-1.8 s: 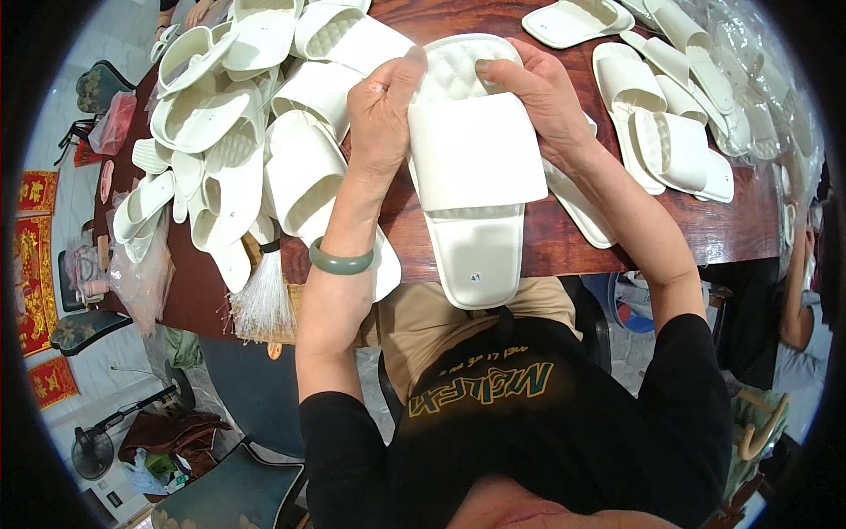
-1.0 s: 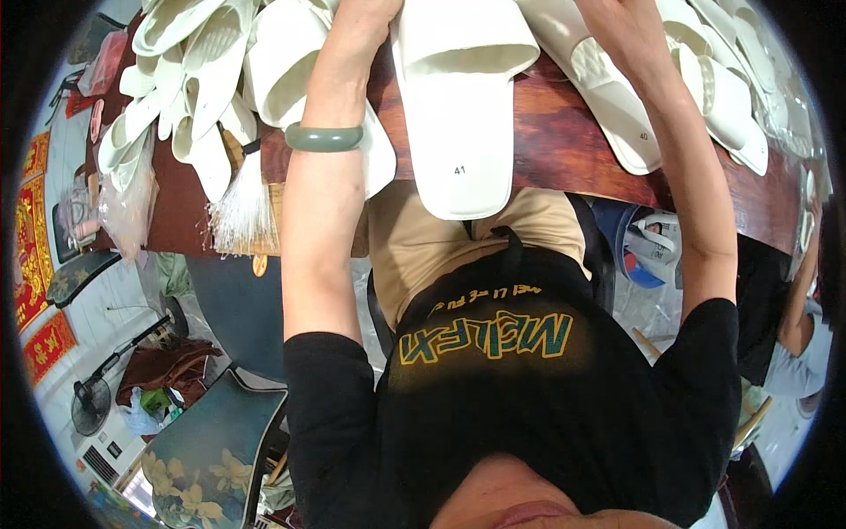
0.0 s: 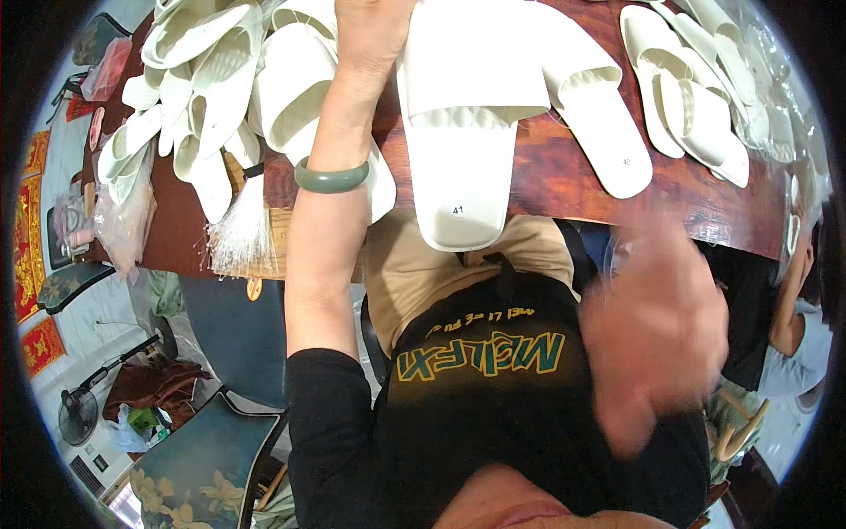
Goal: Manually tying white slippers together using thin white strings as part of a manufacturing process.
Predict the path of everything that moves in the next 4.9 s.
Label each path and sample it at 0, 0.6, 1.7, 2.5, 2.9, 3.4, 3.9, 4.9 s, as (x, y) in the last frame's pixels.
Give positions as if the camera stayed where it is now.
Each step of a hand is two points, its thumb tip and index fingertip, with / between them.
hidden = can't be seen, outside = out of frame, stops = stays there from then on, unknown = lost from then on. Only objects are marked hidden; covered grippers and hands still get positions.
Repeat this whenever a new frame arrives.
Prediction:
thin white string: hidden hidden hidden hidden hidden (561, 281) (494, 193) (428, 184)
left hand: outside outside/(424, 0) (442, 4)/(429, 15) outside (602, 47)/outside (521, 310)/(527, 271) (476, 254)/(504, 258) (460, 70)/(482, 77)
right hand: (577, 378)/(574, 379) (640, 294)/(665, 272) unknown

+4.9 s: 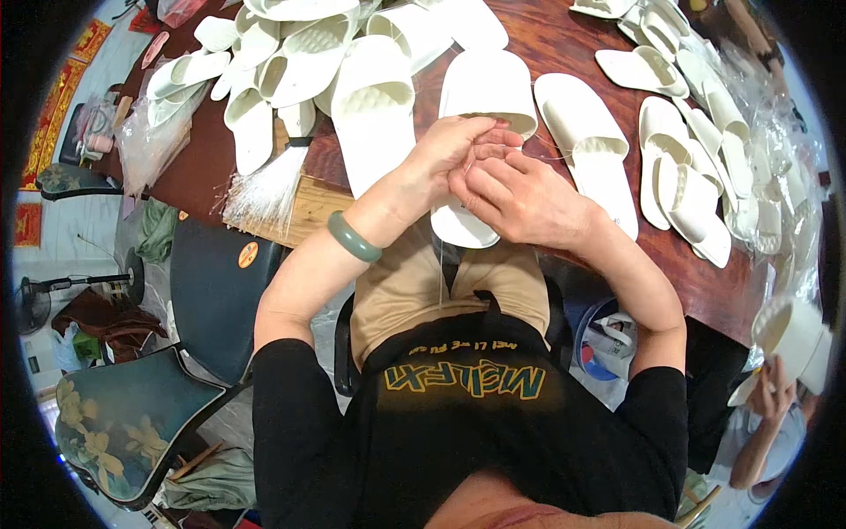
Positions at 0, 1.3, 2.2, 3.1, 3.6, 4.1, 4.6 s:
white slipper, size 41: (484, 106) (606, 125) (648, 54) (629, 70) stops
white slipper, size 41: (374, 112) (438, 154) (410, 129) (455, 146) (457, 145) (454, 146) (461, 143)
thin white string: (443, 198) hidden hidden (494, 66) (495, 70) (494, 68) (508, 71)
left hand: (492, 116)/(507, 126) (574, 63)/(595, 46) (651, 1)/outside (456, 41)/(414, 56) (449, 49)/(435, 50) (455, 53)/(432, 54) (485, 29)/(490, 21)
right hand: (486, 203)/(470, 181) (475, 176)/(480, 169) (449, 174)/(450, 165) (498, 175)/(498, 164) (500, 171)/(496, 157) (500, 176)/(501, 165) (501, 166)/(502, 152)

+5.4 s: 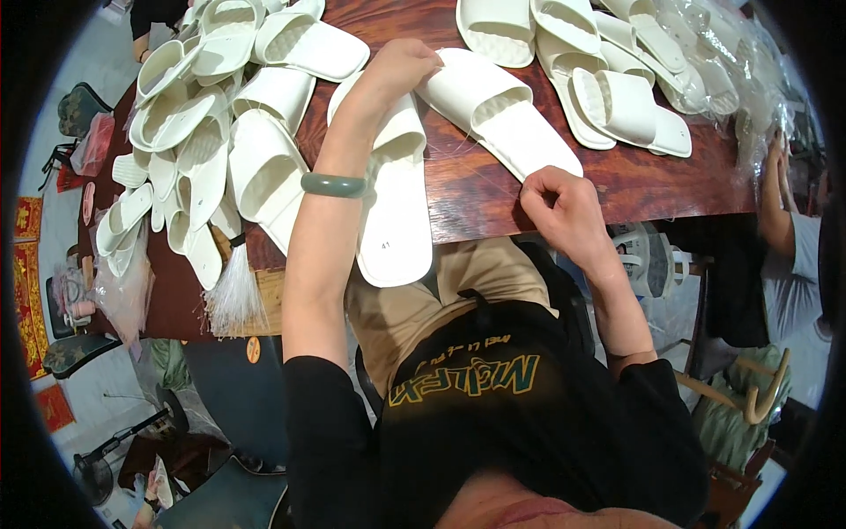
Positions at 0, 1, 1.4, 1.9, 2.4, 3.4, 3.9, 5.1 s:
white slipper, size 40: (500, 116) (485, 118) stops
thin white string: (442, 66) (416, 42) (425, 34) (426, 34) (424, 36) (435, 34) (439, 37) hidden
left hand: (440, 60)/(440, 62) (412, 35)/(422, 35) (399, 29)/(411, 29) (409, 28)/(416, 24) (415, 37)/(420, 33) (426, 38)/(433, 41) (432, 36)/(434, 35) (419, 231)/(372, 228)
right hand: (531, 193)/(534, 195) (490, 68)/(494, 64) (431, 45)/(429, 48) (431, 41)/(428, 51) (428, 42)/(426, 48) (435, 40)/(432, 48) (441, 40)/(436, 50) (456, 4)/(441, 10)

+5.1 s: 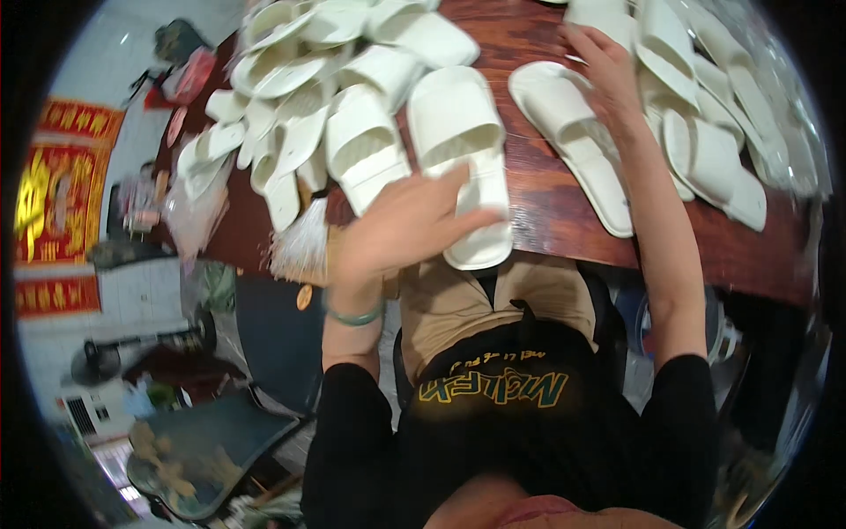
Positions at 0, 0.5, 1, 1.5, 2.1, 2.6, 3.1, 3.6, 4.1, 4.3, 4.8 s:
white slipper, size 40: (575, 143) (568, 134) (394, 8) (343, 9) outside outside outside outside outside outside hidden
white slipper, size 41: (460, 152) (488, 136) (307, 46) (269, 17) (272, 0) (280, 14) (280, 14) (280, 14) (280, 14) (280, 14) hidden
white slipper, size 41: (714, 167) (714, 167) (714, 167) (714, 167) (714, 167) (714, 167) (723, 163) (729, 159) (572, 194) (524, 204) (493, 178)
white slipper, size 41: (724, 120) (724, 120) (724, 120) (724, 120) (724, 120) (724, 120) (724, 120) (726, 118) (630, 143) (576, 148) (575, 163)
left hand: (495, 230)/(453, 215) (547, 113)/(531, 125) outside (303, 10)/(286, 24) (292, 6)/(270, 16) (166, 58)/(157, 39) (120, 475)/(101, 371) (158, 225)/(202, 155) (521, 266)/(498, 194) (532, 241)/(499, 162) (466, 164)/(437, 103)
right hand: (571, 26)/(558, 28) (608, 20)/(598, 22) (600, 45)/(594, 49) (537, 70)/(535, 83) (517, 74)/(517, 86) (713, 92)/(706, 76) (737, 141)/(735, 124) (744, 145)/(734, 123) (625, 194)/(619, 152) (593, 159)/(585, 138) (578, 134)/(571, 110)

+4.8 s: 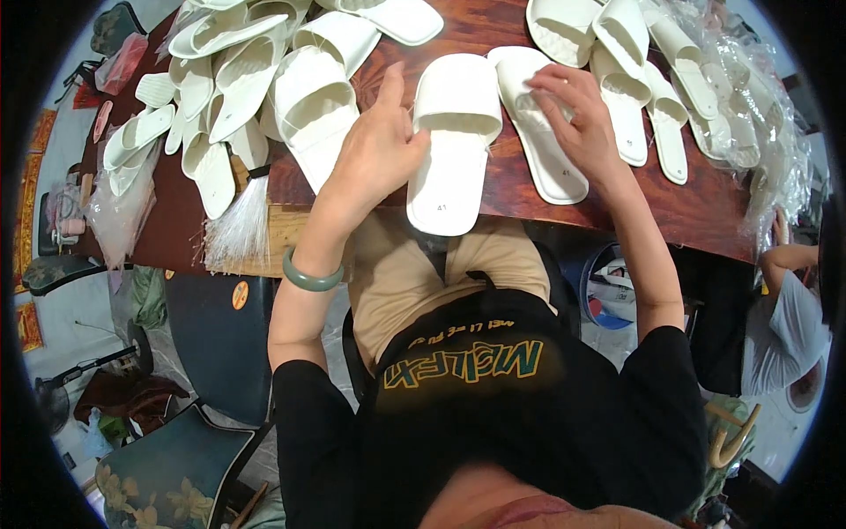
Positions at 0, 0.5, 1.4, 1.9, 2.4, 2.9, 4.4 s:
thin white string: hidden (473, 166) (468, 210) (389, 205) (405, 151) (435, 60) (516, 43)
left hand: (423, 128)/(394, 66) (461, 216)/(459, 182) (469, 195)/(480, 218) (459, 134)/(463, 148) (430, 97)/(409, 124) (435, 59)/(417, 61) (504, 49)/(507, 59)
right hand: (537, 99)/(531, 76) (480, 143)/(478, 139) (515, 243)/(485, 216) (453, 209)/(414, 192) (462, 174)/(457, 160) (467, 170)/(459, 150) (544, 110)/(553, 121)

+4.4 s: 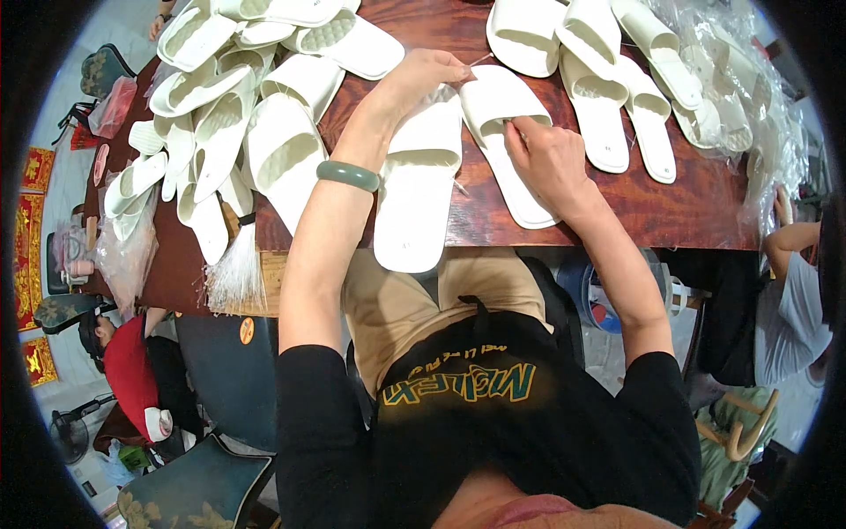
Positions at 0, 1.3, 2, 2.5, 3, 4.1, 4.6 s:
thin white string: (478, 61) (465, 40) (459, 50) (460, 54) stops
left hand: (467, 69)/(472, 78) (411, 24)/(424, 21) (446, 47)/(454, 44) (449, 52)/(455, 51) (453, 53)/(460, 48) stops
right hand: (512, 128)/(523, 138) (473, 53)/(468, 51) (471, 60)/(465, 59) (471, 61)/(466, 60) (471, 62)/(469, 64) (468, 63)/(467, 63) (474, 57)/(474, 59)

